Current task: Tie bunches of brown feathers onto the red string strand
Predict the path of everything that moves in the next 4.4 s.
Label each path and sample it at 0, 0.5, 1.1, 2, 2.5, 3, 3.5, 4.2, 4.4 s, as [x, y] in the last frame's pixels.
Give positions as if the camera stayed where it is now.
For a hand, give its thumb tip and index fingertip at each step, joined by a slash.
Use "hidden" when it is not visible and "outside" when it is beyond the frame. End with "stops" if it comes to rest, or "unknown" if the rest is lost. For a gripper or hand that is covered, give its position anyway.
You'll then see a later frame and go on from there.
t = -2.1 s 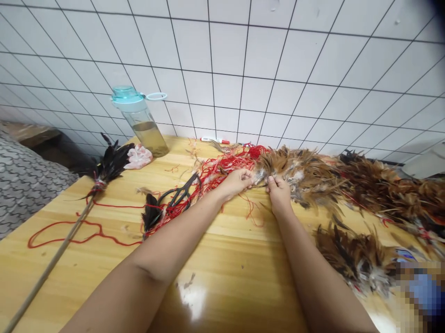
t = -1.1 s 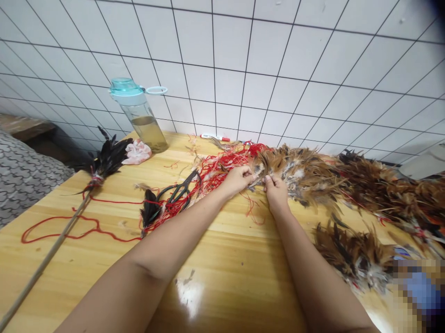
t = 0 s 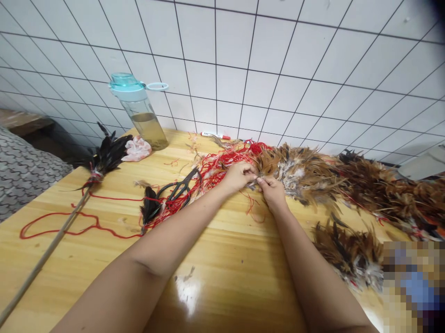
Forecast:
small bunch of brown feathers: [263, 167] [259, 168] [257, 169] [254, 165] [251, 163] [252, 167] [252, 167] [262, 165] [260, 166]
thin red string: [254, 206] [254, 206] [254, 206] [254, 206] [254, 206] [252, 204] [251, 203] [250, 199] [249, 198]
left hand: [256, 178]/[256, 177] [259, 181]/[253, 176] [259, 182]/[256, 182] [256, 174]/[254, 176] [258, 176]/[254, 177] [259, 180]/[259, 178] [260, 182]/[257, 179] [195, 148]/[196, 148] [170, 150]/[170, 151]
right hand: [257, 178]/[259, 188] [256, 179]/[255, 187] [254, 180]/[254, 189] [255, 178]/[254, 183] [256, 177]/[257, 179] [256, 180]/[257, 188] [252, 181]/[253, 185] [259, 174]/[258, 180] [258, 174]/[257, 181]

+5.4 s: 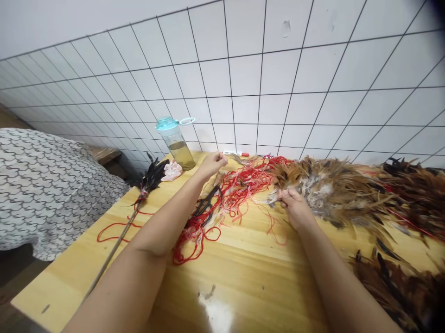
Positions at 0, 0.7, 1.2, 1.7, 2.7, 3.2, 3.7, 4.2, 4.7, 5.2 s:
small bunch of brown feathers: [282, 179] [263, 188] [272, 183] [277, 188] [261, 186] [267, 199] [253, 193] [264, 190] [270, 197] [250, 198]
thin red string: [268, 215] [268, 217] [270, 221] [273, 224] [253, 234] [256, 239] [253, 236] stops
left hand: [227, 162]/[226, 162] [259, 196]/[261, 196] [248, 184]/[247, 185] [253, 199]/[255, 204] unknown
right hand: [280, 189]/[281, 198] [267, 201]/[269, 209] [272, 194]/[270, 201] [285, 197]/[280, 199] [270, 195]/[271, 205] [266, 207]/[265, 211] [264, 199]/[265, 209] [273, 197]/[269, 200] [271, 205]/[269, 209] [259, 203]/[262, 212]

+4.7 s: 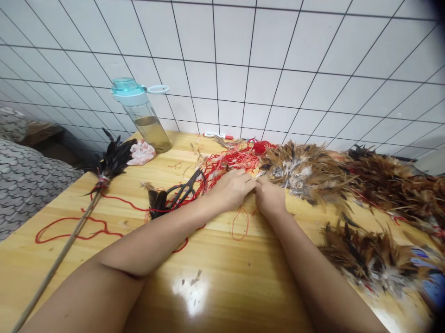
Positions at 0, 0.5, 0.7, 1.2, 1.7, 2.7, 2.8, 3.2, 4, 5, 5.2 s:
small bunch of brown feathers: [256, 179] [237, 181] [252, 171] [258, 168] stops
left hand: [250, 188]/[251, 190] [243, 183]/[243, 184] [247, 181]/[249, 185] [252, 184]/[250, 186] [253, 176]/[250, 179] [249, 186]/[254, 185] [249, 186]/[252, 188] [252, 182]/[251, 182] [250, 178]/[252, 177] stops
right hand: [256, 188]/[254, 192] [247, 186]/[249, 195] [254, 178]/[254, 186] [252, 184]/[256, 185] [250, 182]/[253, 186] [254, 183]/[254, 190] [254, 185]/[253, 191] [250, 188]/[251, 192] [251, 183]/[254, 186] stops

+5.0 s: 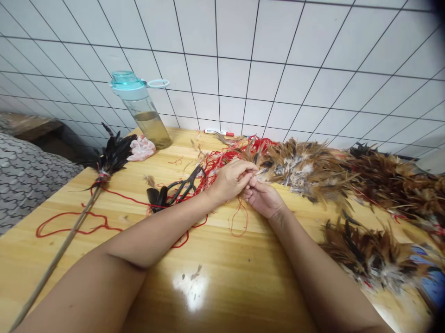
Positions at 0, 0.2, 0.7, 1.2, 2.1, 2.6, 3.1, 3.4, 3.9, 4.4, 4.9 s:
small bunch of brown feathers: [259, 166] [259, 166] [261, 167] [260, 166] [257, 171] [251, 174] [251, 178] stops
left hand: [250, 173]/[256, 171] [248, 173]/[254, 172] [248, 173]/[252, 175] [249, 173]/[250, 174] [245, 173]/[244, 175] [245, 176]/[246, 180] [248, 182]/[248, 183] [245, 177]/[248, 180] [237, 175]/[241, 177] [239, 173]/[241, 175] [244, 175]/[244, 176]
right hand: [249, 179]/[251, 181] [249, 180]/[250, 184] [247, 177]/[249, 185] [247, 177]/[247, 185] [243, 178]/[244, 188] [251, 180]/[247, 177] [253, 182]/[250, 184] [256, 180]/[254, 181] [257, 181]/[256, 183] [254, 185]/[255, 189] [253, 186]/[253, 193]

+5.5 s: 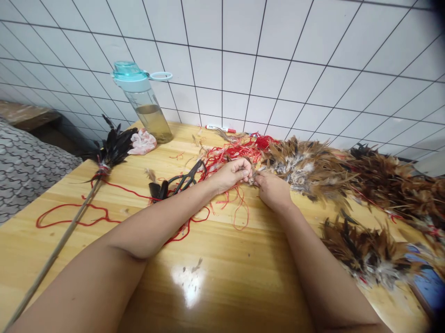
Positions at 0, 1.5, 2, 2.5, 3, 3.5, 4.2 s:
small bunch of brown feathers: [255, 176] [263, 165] [267, 162] [423, 242] [379, 255] hidden hidden
left hand: [255, 172]/[248, 174] [246, 169]/[248, 171] [245, 169]/[248, 170] [245, 168]/[247, 171] [244, 170]/[246, 173] [240, 159]/[243, 161] [253, 194]/[251, 194]
right hand: [259, 182]/[255, 186] [260, 175]/[263, 182] [261, 173]/[265, 180] [405, 254]/[418, 274] [374, 269]/[383, 276] [321, 226]/[327, 232] [277, 190]/[276, 193]

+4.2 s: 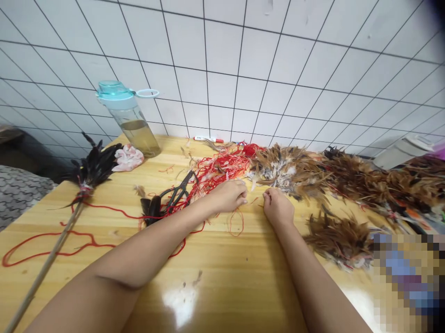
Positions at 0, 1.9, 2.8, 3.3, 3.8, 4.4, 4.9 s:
small bunch of brown feathers: [264, 166] hidden [267, 175] [264, 176] [264, 174] [262, 177] [266, 178]
left hand: [245, 200]/[243, 200] [249, 179]/[250, 180] [264, 187]/[259, 184] [266, 190]/[262, 191] [264, 184]/[264, 184] [264, 188]/[260, 190] [261, 187]/[261, 183]

